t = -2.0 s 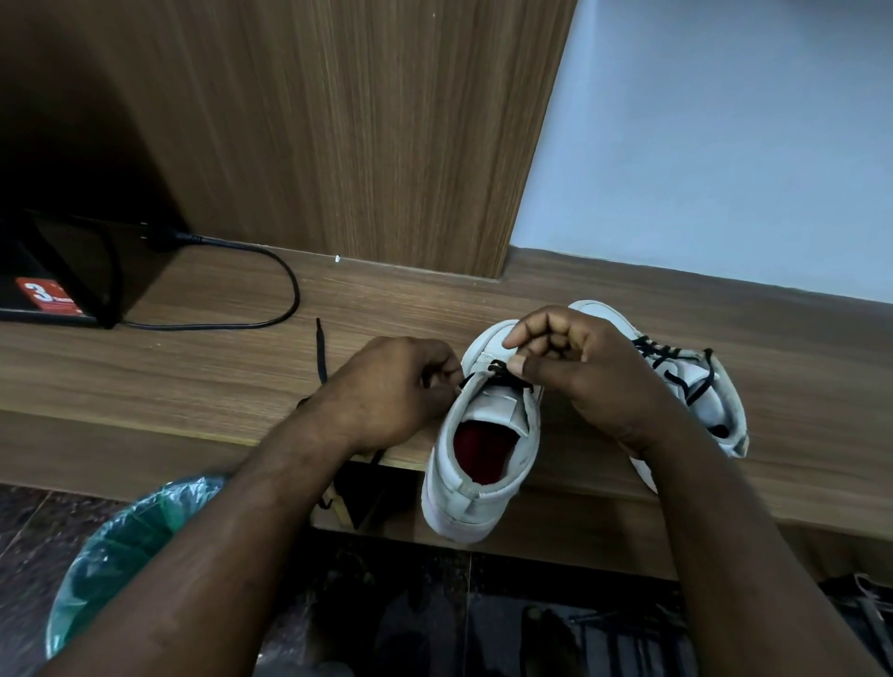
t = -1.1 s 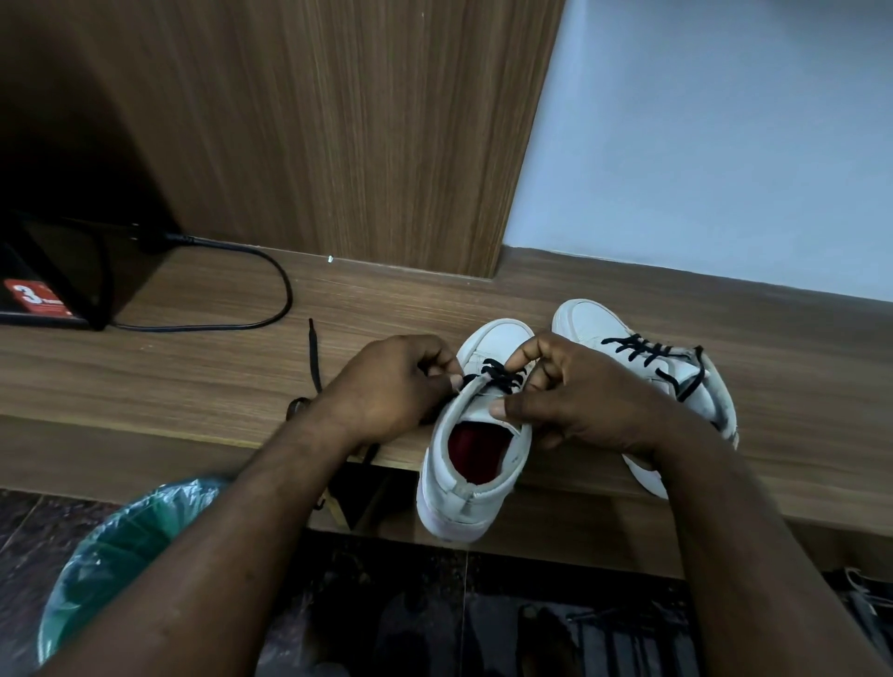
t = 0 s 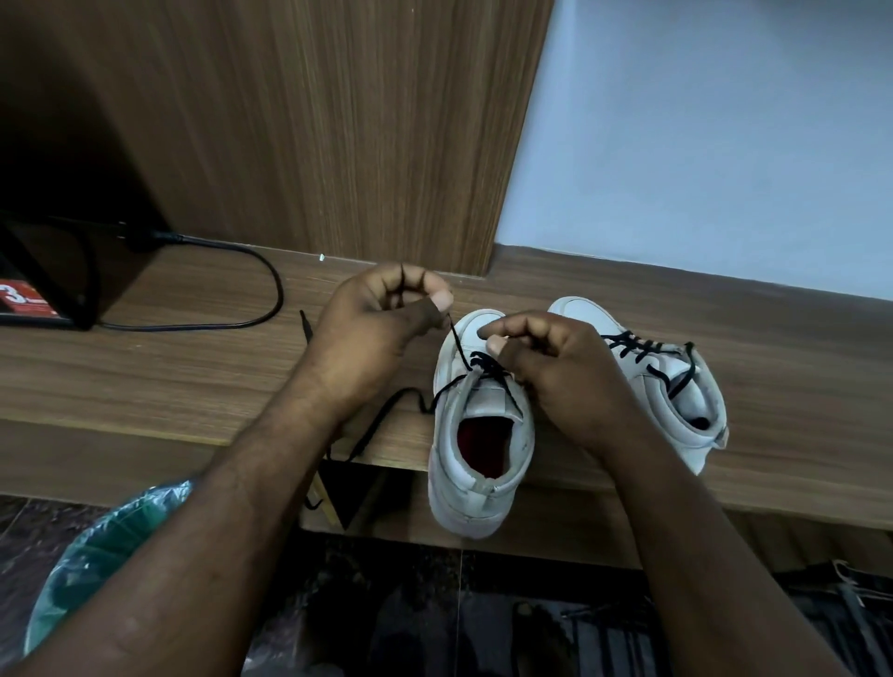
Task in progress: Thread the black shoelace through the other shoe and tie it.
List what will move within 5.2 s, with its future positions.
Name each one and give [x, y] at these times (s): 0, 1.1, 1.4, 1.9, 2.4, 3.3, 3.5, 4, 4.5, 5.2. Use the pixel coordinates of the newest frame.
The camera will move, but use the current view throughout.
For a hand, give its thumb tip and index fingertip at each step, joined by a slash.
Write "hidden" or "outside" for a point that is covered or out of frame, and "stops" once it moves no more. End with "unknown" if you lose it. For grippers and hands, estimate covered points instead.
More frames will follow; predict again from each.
black shoelace: [479, 366] [509, 314] [502, 328] [480, 349] [468, 342] [474, 338] [467, 352] [462, 350] [484, 359] [484, 364]
left hand: [445, 301]/[446, 298] [497, 324]/[512, 347] [484, 324]/[494, 348] [451, 311]/[451, 325] [401, 348]/[397, 367] [436, 337]/[429, 349] [392, 360]/[385, 366] [381, 371]/[355, 361] [476, 328]/[479, 348] [483, 321]/[481, 348]
right hand: [486, 343]/[482, 341] [542, 291]/[534, 299] [571, 293]/[569, 299] [585, 315]/[574, 306] [605, 312]/[589, 301] [558, 310]/[542, 310] [568, 321]/[537, 316] [534, 313]/[531, 322] [500, 322]/[506, 321] [486, 338]/[507, 340]

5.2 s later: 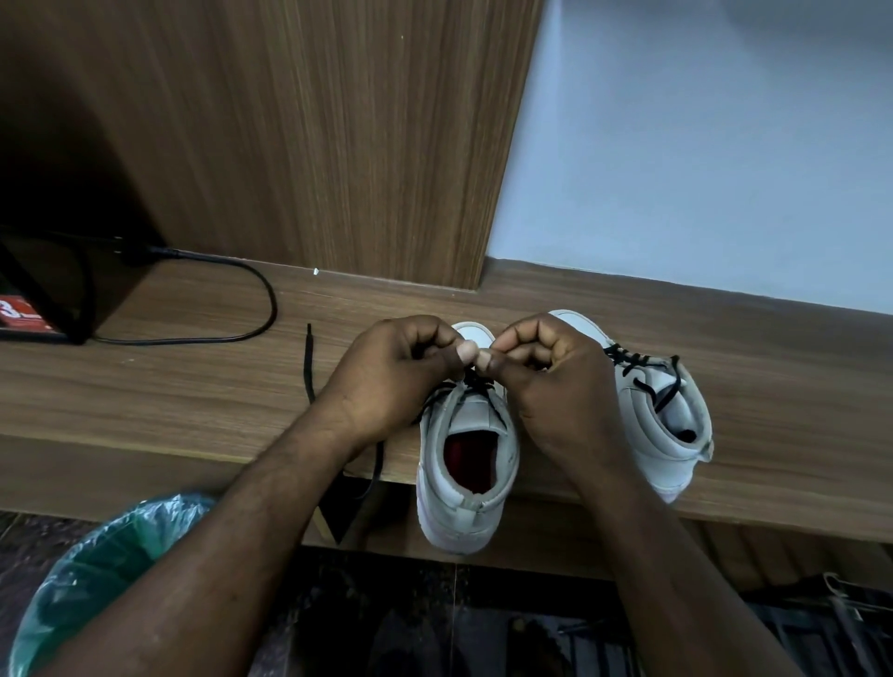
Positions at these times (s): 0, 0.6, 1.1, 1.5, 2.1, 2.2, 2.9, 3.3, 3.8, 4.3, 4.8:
black shoelace: [474, 377] [487, 379] [505, 385] [503, 382] [506, 387] [505, 387] [321, 410] [487, 375] [485, 370] [491, 379] [473, 372]
left hand: [473, 335]/[472, 361] [479, 366]/[467, 381] [502, 372]/[488, 387] [497, 375]/[485, 388] [503, 382]/[494, 399] [503, 381]/[494, 400] [489, 367]/[482, 388] [491, 379]/[478, 403] [488, 372]/[476, 402] [489, 360]/[484, 388] [464, 325]/[464, 347]
right hand: [477, 352]/[497, 353] [482, 409]/[499, 401] [527, 401]/[524, 412] [529, 407]/[527, 410] [531, 409]/[526, 413] [528, 409]/[524, 413] [512, 373]/[511, 397] [509, 398]/[493, 409] [506, 373]/[505, 409] [514, 383]/[511, 399] [529, 419]/[534, 443]

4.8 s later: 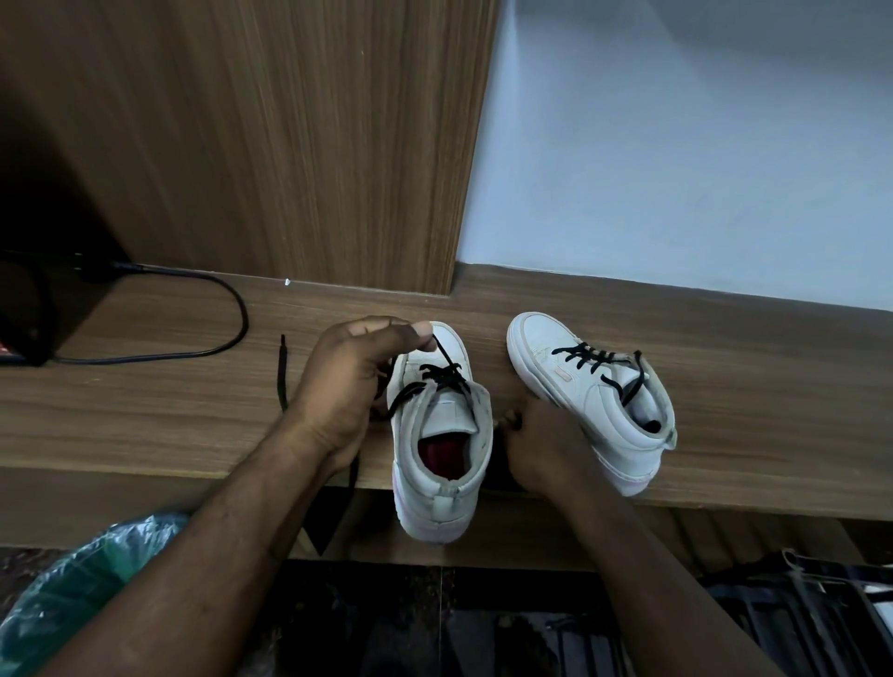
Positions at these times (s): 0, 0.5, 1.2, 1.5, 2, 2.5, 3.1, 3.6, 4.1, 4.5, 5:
left hand: [429, 328]/[431, 350] [414, 303]/[422, 320] [377, 283]/[379, 284] [415, 305]/[412, 308] [439, 324]/[433, 329] [456, 355]/[450, 359] [459, 371]/[450, 372] [453, 380]/[442, 381] [422, 376]/[408, 399] [389, 380]/[391, 398] [414, 374]/[395, 411]
right hand: [500, 417]/[506, 440] [479, 386]/[477, 400] [489, 395]/[482, 393] [483, 411]/[473, 393] [500, 417]/[490, 411] [513, 430]/[498, 425] [505, 426]/[489, 424] [515, 431]/[499, 424] [484, 399]/[477, 393] [487, 406]/[488, 412] [479, 392]/[477, 404]

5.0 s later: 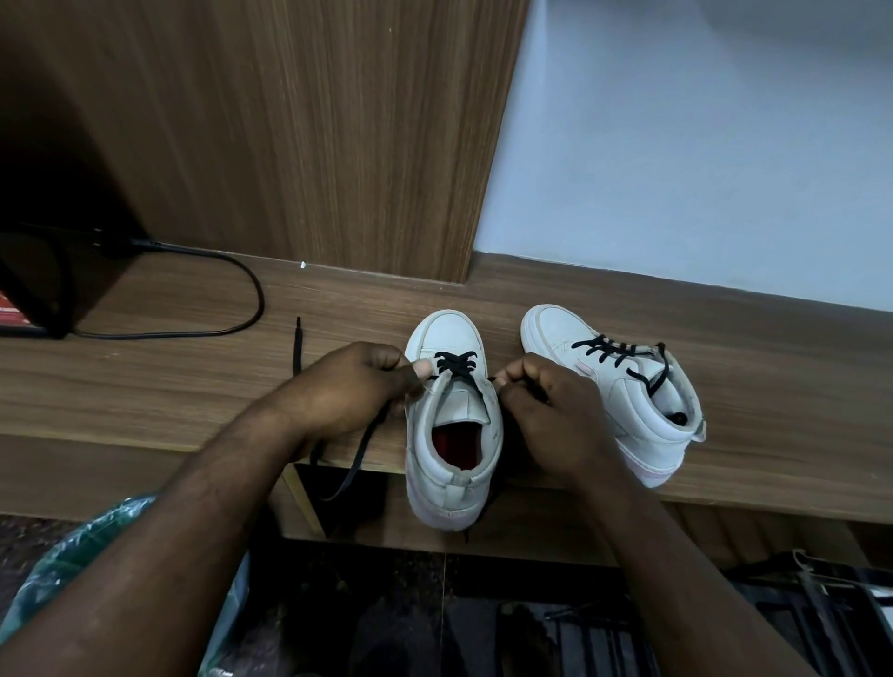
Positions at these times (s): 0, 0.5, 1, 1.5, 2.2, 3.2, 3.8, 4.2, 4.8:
left hand: [435, 362]/[414, 398] [423, 378]/[416, 395] [423, 379]/[420, 392] [422, 363]/[408, 379] [441, 367]/[420, 389] [411, 378]/[467, 349] [444, 357]/[430, 385] [423, 353]/[413, 379] [420, 357]/[407, 386]
right hand: [498, 383]/[496, 395] [500, 384]/[512, 403] [497, 389]/[486, 389] [508, 377]/[503, 397] [513, 381]/[508, 396] [494, 372]/[479, 359] [506, 375]/[502, 393] [504, 375]/[496, 396] [519, 382]/[504, 371]

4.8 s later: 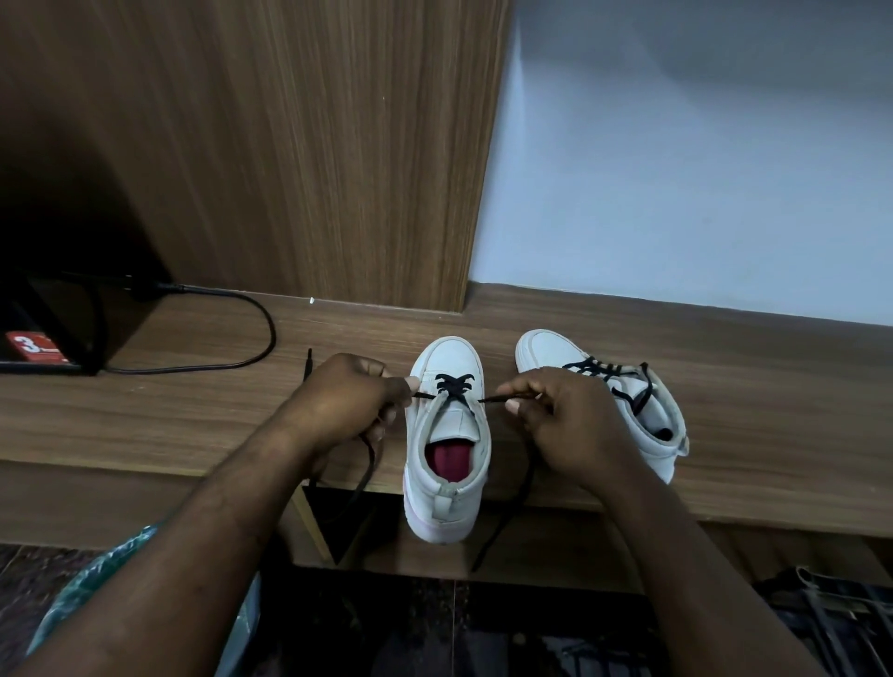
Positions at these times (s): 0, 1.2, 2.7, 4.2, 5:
black shoelace: [453, 387] [472, 388] [507, 351] [494, 381] [488, 362]
left hand: [417, 381]/[405, 408] [462, 349]/[466, 362] [493, 340]/[491, 359] [500, 355]/[502, 370] [472, 364]/[464, 358]
right hand: [510, 402]/[495, 392] [552, 345]/[556, 323] [573, 332]/[588, 324] [514, 343]/[523, 339] [537, 341]/[540, 336]

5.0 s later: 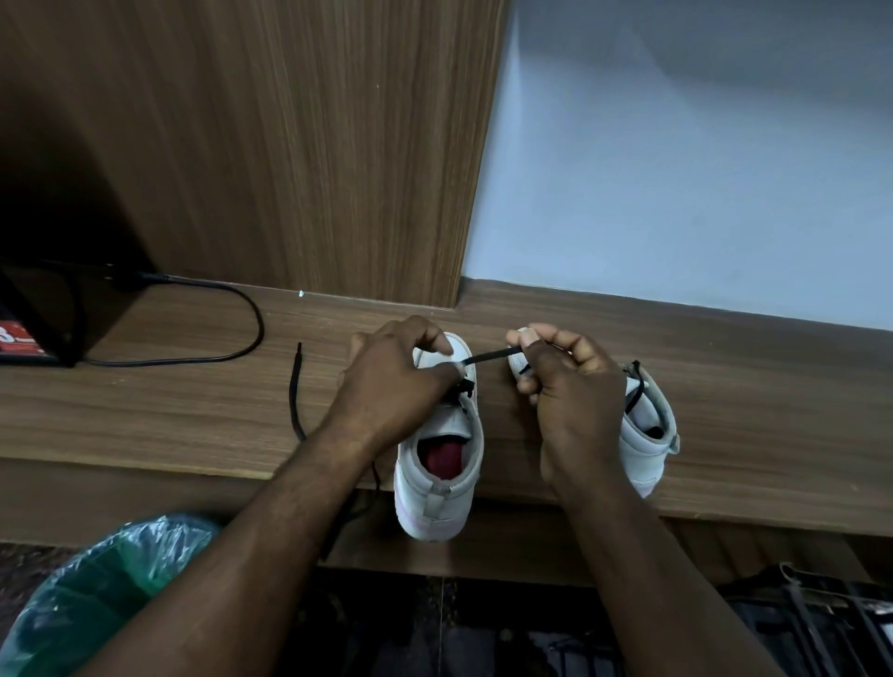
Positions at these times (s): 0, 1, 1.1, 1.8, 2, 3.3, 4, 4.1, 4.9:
black shoelace: [479, 359] [490, 360] [468, 371] [443, 377] [443, 379] [436, 378] [419, 388] [426, 380] [424, 388]
left hand: [462, 360]/[455, 354] [481, 361]/[480, 369] [447, 352]/[442, 359] [419, 389]/[415, 401] [411, 391]/[410, 398] [414, 383]/[413, 399] [395, 380]/[392, 384] [419, 383]/[416, 399] [383, 421]/[378, 431]
right hand: [528, 338]/[531, 333] [561, 321]/[553, 325] [597, 319]/[602, 307] [442, 384]/[436, 381] [446, 389]/[442, 389] [431, 394]/[438, 401] [438, 392]/[437, 383] [441, 392]/[440, 383] [446, 390]/[438, 379]

